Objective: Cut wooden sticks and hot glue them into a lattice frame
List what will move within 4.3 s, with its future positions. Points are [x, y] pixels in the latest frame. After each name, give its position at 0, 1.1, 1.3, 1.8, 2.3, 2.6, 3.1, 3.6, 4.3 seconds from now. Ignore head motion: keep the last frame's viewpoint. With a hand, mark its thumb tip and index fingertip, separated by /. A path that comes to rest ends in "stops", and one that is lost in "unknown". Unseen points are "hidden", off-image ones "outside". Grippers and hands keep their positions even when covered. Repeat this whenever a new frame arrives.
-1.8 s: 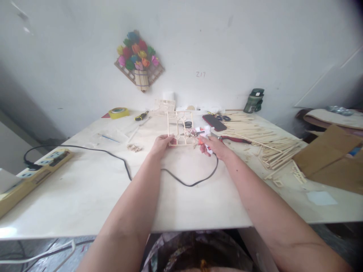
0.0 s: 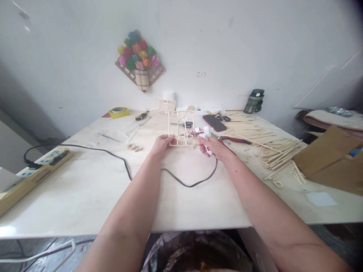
wooden stick lattice frame: [182, 128] [181, 128] [181, 128] [182, 129] [180, 128] [180, 128] [175, 125] [157, 113] [170, 109]
white hot glue gun: [205, 134] [204, 134] [204, 134] [205, 134] [207, 132] [209, 130] [208, 130] [187, 139] [177, 146]
left hand: [176, 136]/[175, 140] [175, 135]/[175, 140] [175, 135]/[175, 140] [175, 135]/[175, 140] [174, 135]/[175, 140] [174, 134]/[175, 140] [171, 133]/[171, 136] [157, 123]/[158, 127] [167, 122]/[168, 125]
right hand: [199, 137]/[200, 145] [199, 137]/[201, 146] [199, 137]/[202, 146] [199, 137]/[202, 147] [201, 135]/[201, 142] [202, 134]/[203, 141] [201, 135]/[203, 142] [189, 145]/[191, 141] [198, 137]/[195, 139]

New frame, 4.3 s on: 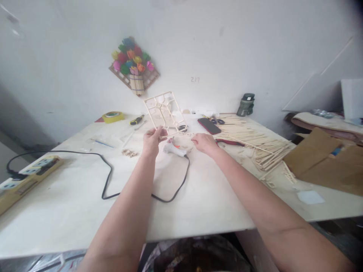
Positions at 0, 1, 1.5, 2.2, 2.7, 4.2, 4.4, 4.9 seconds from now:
wooden stick lattice frame: [165, 114] [175, 125] [177, 127] [180, 129] stops
short wooden stick piece: [192, 140] [188, 132] [180, 131] [181, 132] [181, 133] [180, 133] [180, 132] [186, 130]
left hand: [162, 127]/[163, 130] [170, 133]/[171, 138] [171, 134]/[172, 139] [173, 136]/[173, 141] stops
right hand: [193, 141]/[191, 143] [190, 133]/[189, 132] [181, 135]/[179, 133] [183, 135]/[183, 137] [184, 135]/[182, 137] [184, 136]/[181, 139] [183, 136]/[182, 137] [188, 130]/[186, 131]

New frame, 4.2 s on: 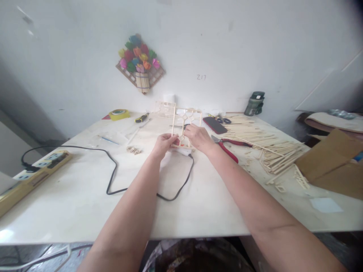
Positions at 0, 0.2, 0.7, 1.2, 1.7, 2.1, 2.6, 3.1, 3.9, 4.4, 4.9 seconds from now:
wooden stick lattice frame: [187, 128] [187, 127] [186, 128] [185, 127] [185, 128] [185, 128] [185, 128] [174, 120] [163, 117] [160, 119] [175, 128]
white hot glue gun: [178, 150] [178, 150] [178, 150] [178, 150] [178, 150] [178, 150] [178, 150] [178, 150] [176, 148] [208, 121] [203, 136]
left hand: [179, 135]/[179, 141] [179, 135]/[179, 141] [178, 135]/[178, 141] [177, 135]/[177, 140] [177, 135]/[178, 140] [177, 135]/[177, 140] [177, 134]/[177, 140] [171, 130]/[171, 135] [164, 128]/[164, 132] [161, 129]/[161, 133] [170, 135]/[171, 139]
right hand: [188, 135]/[186, 137] [188, 134]/[186, 136] [193, 129]/[191, 130] [193, 130]/[190, 130] [188, 133]/[186, 133] [190, 133]/[186, 134] [193, 129]/[187, 129] [201, 137]/[198, 136] [182, 155]/[181, 147] [203, 136]/[205, 132] [197, 140]/[200, 149]

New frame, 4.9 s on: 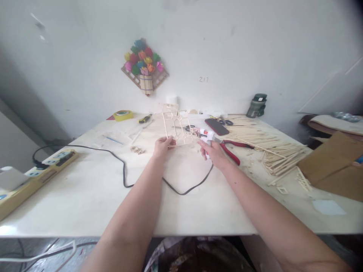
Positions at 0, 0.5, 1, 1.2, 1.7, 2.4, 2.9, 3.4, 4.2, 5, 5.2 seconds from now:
wooden stick lattice frame: [178, 128] [179, 130] [180, 130] [181, 130] [180, 130] [180, 129] [170, 124] [170, 119] [176, 120] [179, 123] [181, 124]
white hot glue gun: [206, 137] [204, 139] [203, 140] [203, 140] [203, 140] [202, 140] [194, 145] [180, 155] stops
left hand: [173, 136]/[174, 140] [174, 137]/[174, 140] [175, 137]/[175, 140] [175, 137]/[175, 140] [176, 137]/[175, 140] [175, 137]/[175, 140] [168, 133]/[168, 135] [168, 130]/[169, 133] [172, 131]/[173, 134] [176, 132]/[175, 136] [176, 133]/[176, 137]
right hand: [200, 140]/[203, 149] [198, 142]/[202, 151] [197, 143]/[203, 151] [197, 143]/[202, 151] [197, 143]/[203, 152] [196, 144]/[202, 152] [191, 151]/[196, 151] [183, 156]/[183, 152] [200, 149]/[198, 145] [203, 142]/[204, 143] [200, 135]/[201, 136]

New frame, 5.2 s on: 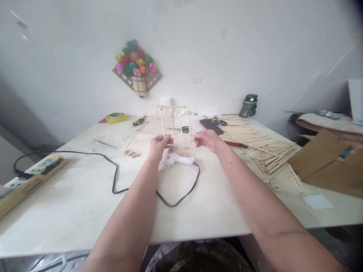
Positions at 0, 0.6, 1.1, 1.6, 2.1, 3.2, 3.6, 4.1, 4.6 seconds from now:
short wooden stick piece: [194, 138] [189, 136] [187, 132] [183, 130] [180, 129] [180, 130] hidden hidden hidden
left hand: [171, 135]/[171, 138] [171, 135]/[171, 137] [170, 134]/[171, 136] [171, 133]/[170, 137] [170, 133]/[170, 136] [171, 134]/[170, 137] [171, 133]/[170, 136] [172, 133]/[172, 136] [175, 136]/[177, 134]
right hand: [195, 136]/[196, 138] [190, 135]/[193, 135] [187, 133]/[189, 131] [184, 130]/[184, 129] [180, 130]/[182, 129] [180, 132]/[181, 132] [185, 123]/[187, 124] [191, 128]/[190, 131] [191, 125]/[189, 130]

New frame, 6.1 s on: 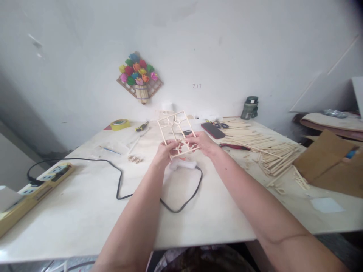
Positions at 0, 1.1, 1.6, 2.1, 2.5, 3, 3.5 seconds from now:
wooden stick lattice frame: [179, 134] [179, 135] [180, 135] [179, 135] [179, 135] [179, 135] [186, 130]
left hand: [180, 142]/[179, 143] [181, 143]/[179, 144] [182, 143]/[179, 145] [181, 144]/[178, 145] [182, 143]/[178, 145] [181, 142]/[179, 145] [170, 134]/[178, 138]
right hand: [184, 140]/[186, 139] [184, 141]/[186, 141] [185, 137]/[185, 142] [184, 141]/[186, 143] [187, 135]/[185, 141] [191, 130]/[188, 137] [199, 127]/[194, 134]

